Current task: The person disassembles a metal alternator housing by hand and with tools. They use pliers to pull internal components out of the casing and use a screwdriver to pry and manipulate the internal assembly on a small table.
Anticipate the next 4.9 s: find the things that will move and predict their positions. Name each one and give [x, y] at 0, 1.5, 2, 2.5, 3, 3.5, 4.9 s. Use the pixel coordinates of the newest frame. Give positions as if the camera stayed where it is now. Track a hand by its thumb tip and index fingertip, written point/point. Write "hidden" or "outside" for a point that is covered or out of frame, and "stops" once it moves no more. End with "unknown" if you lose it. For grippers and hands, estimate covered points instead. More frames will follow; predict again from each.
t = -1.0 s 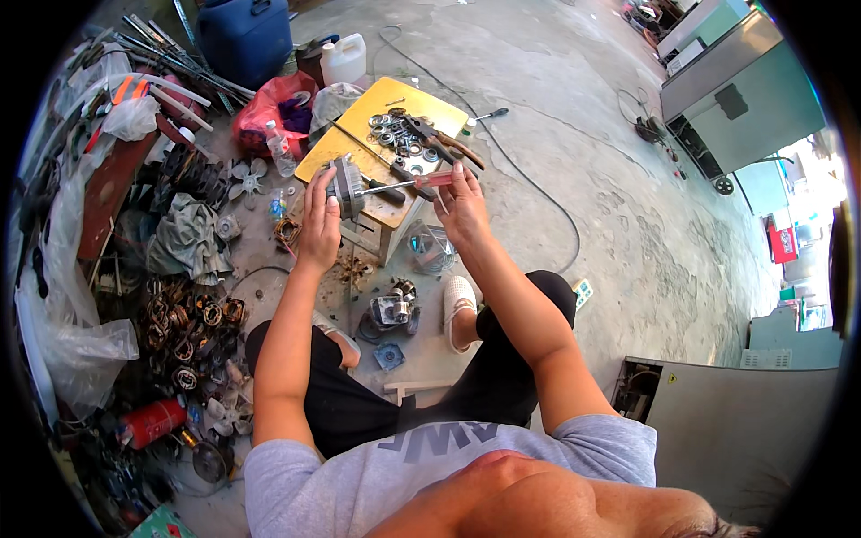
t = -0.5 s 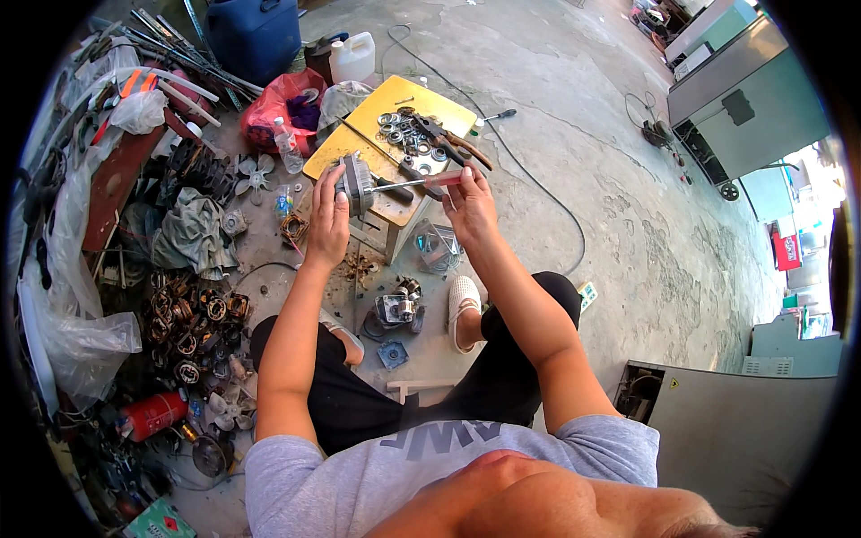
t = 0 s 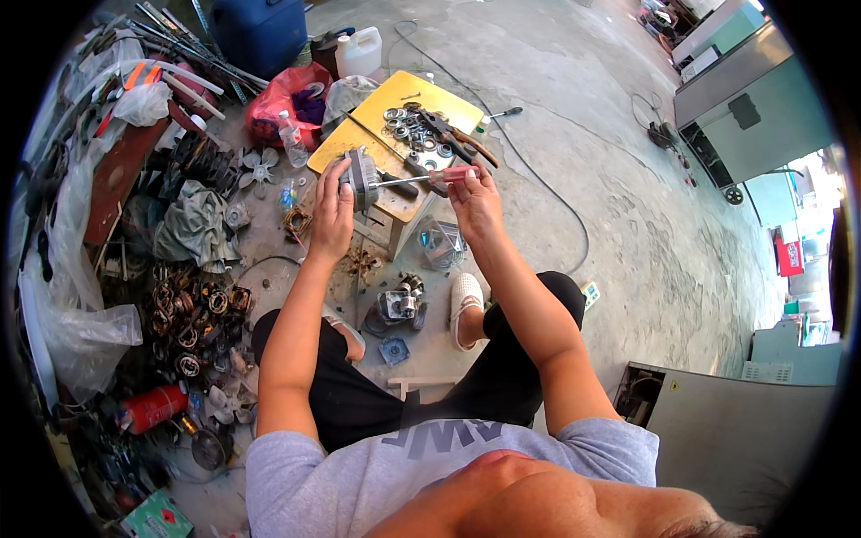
red-handled screwdriver: [428, 178] [427, 175] [431, 176] [430, 173] [432, 175] [430, 175] [461, 201]

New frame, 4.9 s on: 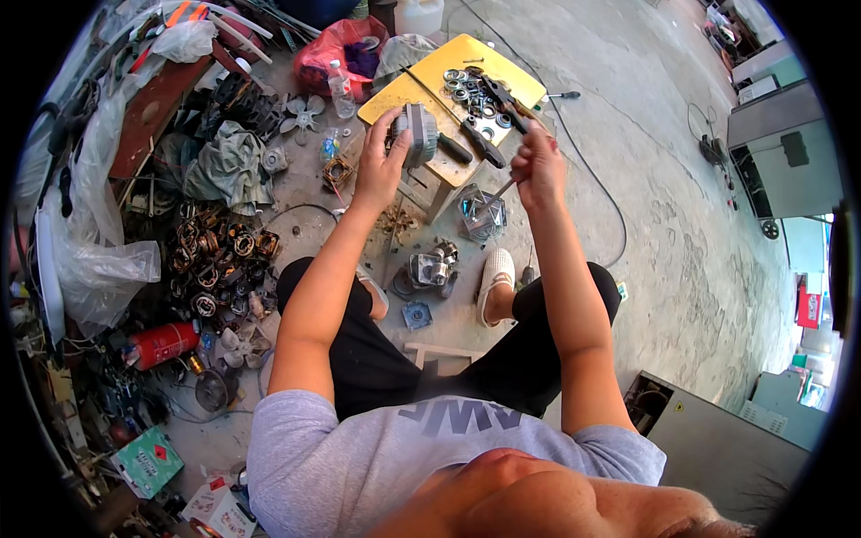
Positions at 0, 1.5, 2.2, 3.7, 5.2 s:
red-handled screwdriver: [517, 175] [465, 158] [511, 151] [484, 148] [485, 144]
left hand: [408, 132]/[401, 113] [407, 150]/[408, 136] [401, 149]/[398, 137] [398, 144]/[395, 139] [394, 142]/[389, 138]
right hand: [534, 127]/[525, 130] [439, 143]/[442, 146] [566, 113]/[533, 121] [532, 147]/[527, 141] [531, 141]/[528, 135]

